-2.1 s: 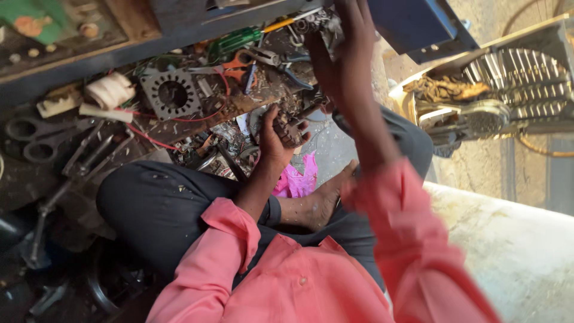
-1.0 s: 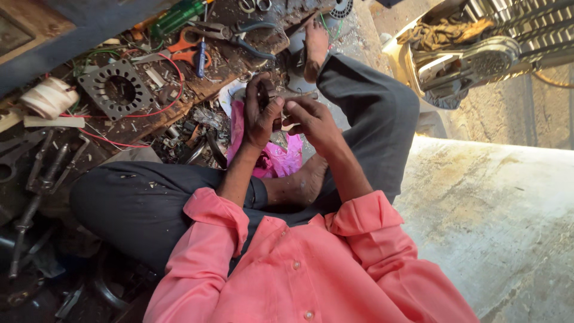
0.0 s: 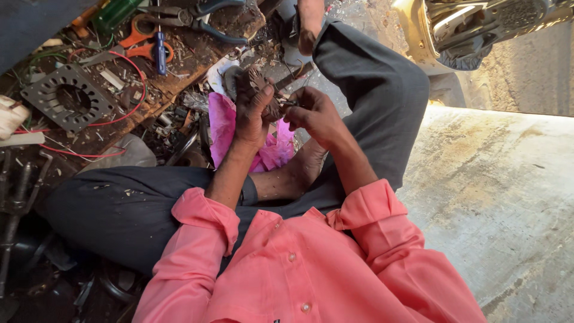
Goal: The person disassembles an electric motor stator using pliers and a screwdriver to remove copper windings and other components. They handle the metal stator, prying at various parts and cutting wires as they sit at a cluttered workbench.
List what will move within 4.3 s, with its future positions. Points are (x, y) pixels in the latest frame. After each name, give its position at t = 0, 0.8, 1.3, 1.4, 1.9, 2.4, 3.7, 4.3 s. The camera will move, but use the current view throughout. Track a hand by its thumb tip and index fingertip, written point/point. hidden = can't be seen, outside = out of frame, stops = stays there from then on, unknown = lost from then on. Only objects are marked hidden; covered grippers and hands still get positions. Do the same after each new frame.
round slotted metal stator with shaft: (260, 92) (253, 89) (266, 90) (248, 88) (246, 87) (241, 87) (265, 92) (265, 93)
left hand: (267, 92)/(258, 69) (260, 84)/(254, 71) (277, 91)/(258, 66) (268, 82)/(258, 65) (252, 97)/(237, 52) (225, 88)/(248, 57) (282, 100)/(260, 59) (281, 101)/(261, 65)
right hand: (288, 110)/(288, 104) (310, 112)/(305, 114) (307, 116)/(309, 126) (319, 145)/(321, 155) (227, 154)/(222, 146) (234, 155)/(231, 145) (289, 107)/(286, 106) (284, 104)/(288, 102)

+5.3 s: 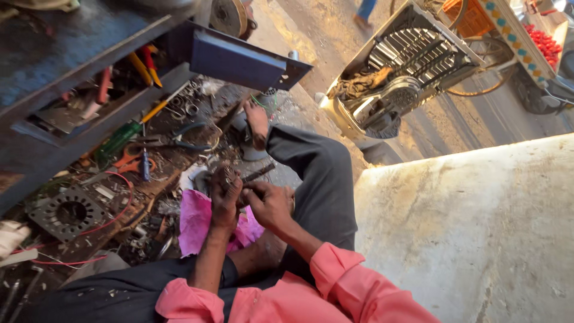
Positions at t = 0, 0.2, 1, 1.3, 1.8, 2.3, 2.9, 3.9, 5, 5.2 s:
round slotted metal stator with shaft: (232, 183) (232, 183) (234, 184) (219, 181) (209, 186) (201, 193) (211, 190) (332, 137) (281, 183) (295, 188)
left hand: (236, 181)/(225, 163) (234, 184)/(226, 166) (238, 177)/(229, 166) (228, 170)/(228, 172) (192, 179)/(189, 182) (185, 177)/(185, 176) (231, 192)/(199, 170) (181, 173)/(172, 161) (198, 191)/(194, 180) (198, 186)/(193, 175)
right hand: (246, 190)/(246, 186) (244, 194)/(242, 192) (264, 213)/(259, 216) (261, 216)/(255, 216) (227, 158)/(230, 161) (218, 142)/(217, 142) (261, 178)/(268, 159) (353, 152)/(347, 159) (282, 183)/(283, 185) (300, 194)/(300, 194)

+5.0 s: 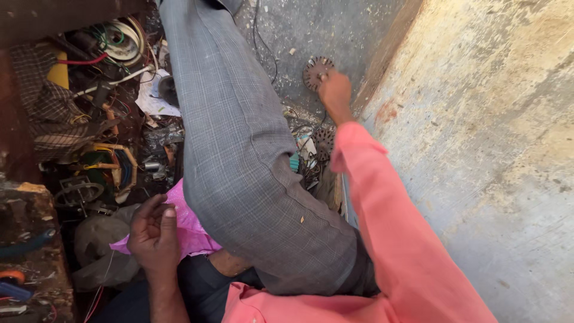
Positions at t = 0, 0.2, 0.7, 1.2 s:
round slotted metal stator with shaft: (319, 74) (335, 88) (310, 88) (327, 102)
right hand: (320, 76)/(324, 75) (345, 98)/(347, 94) (308, 89)/(314, 84) (332, 114)/(333, 114)

